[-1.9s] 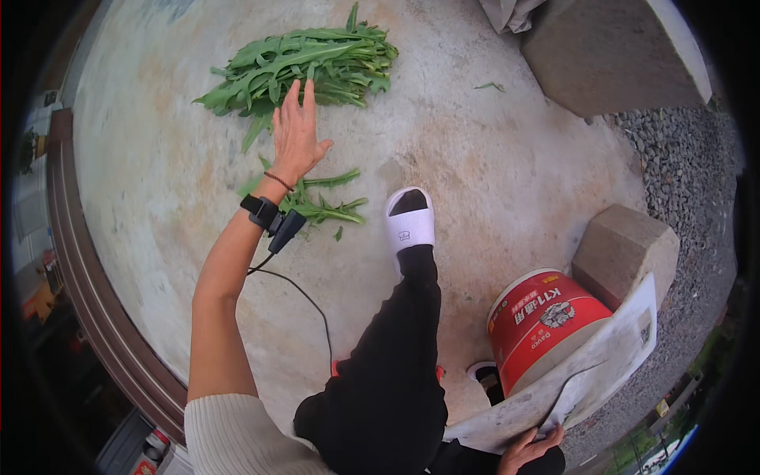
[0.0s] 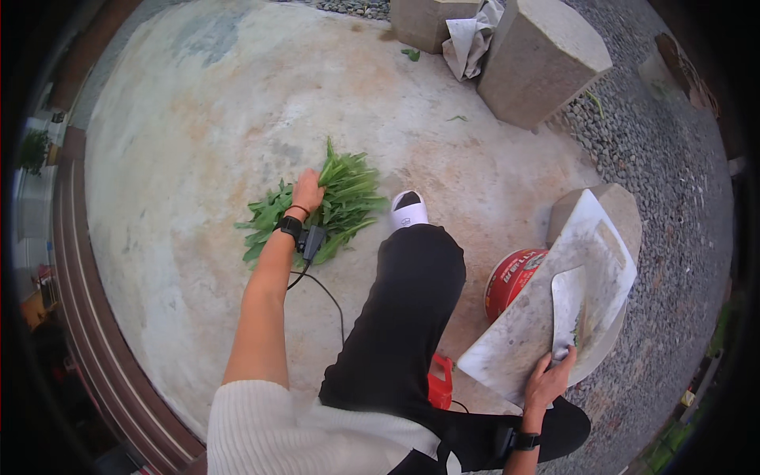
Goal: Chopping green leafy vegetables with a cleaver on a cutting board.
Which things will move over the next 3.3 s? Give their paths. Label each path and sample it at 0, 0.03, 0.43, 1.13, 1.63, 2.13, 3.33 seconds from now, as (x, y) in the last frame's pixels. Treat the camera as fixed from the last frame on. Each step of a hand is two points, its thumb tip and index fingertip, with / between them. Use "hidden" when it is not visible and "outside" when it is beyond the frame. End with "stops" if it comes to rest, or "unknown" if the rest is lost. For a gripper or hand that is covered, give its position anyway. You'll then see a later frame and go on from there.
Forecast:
left hand: (322, 187)/(321, 180) (320, 185)/(319, 177) (332, 205)/(322, 183) (318, 194)/(310, 184) (310, 184)/(305, 173) (316, 180)/(306, 171) (335, 180)/(329, 165)

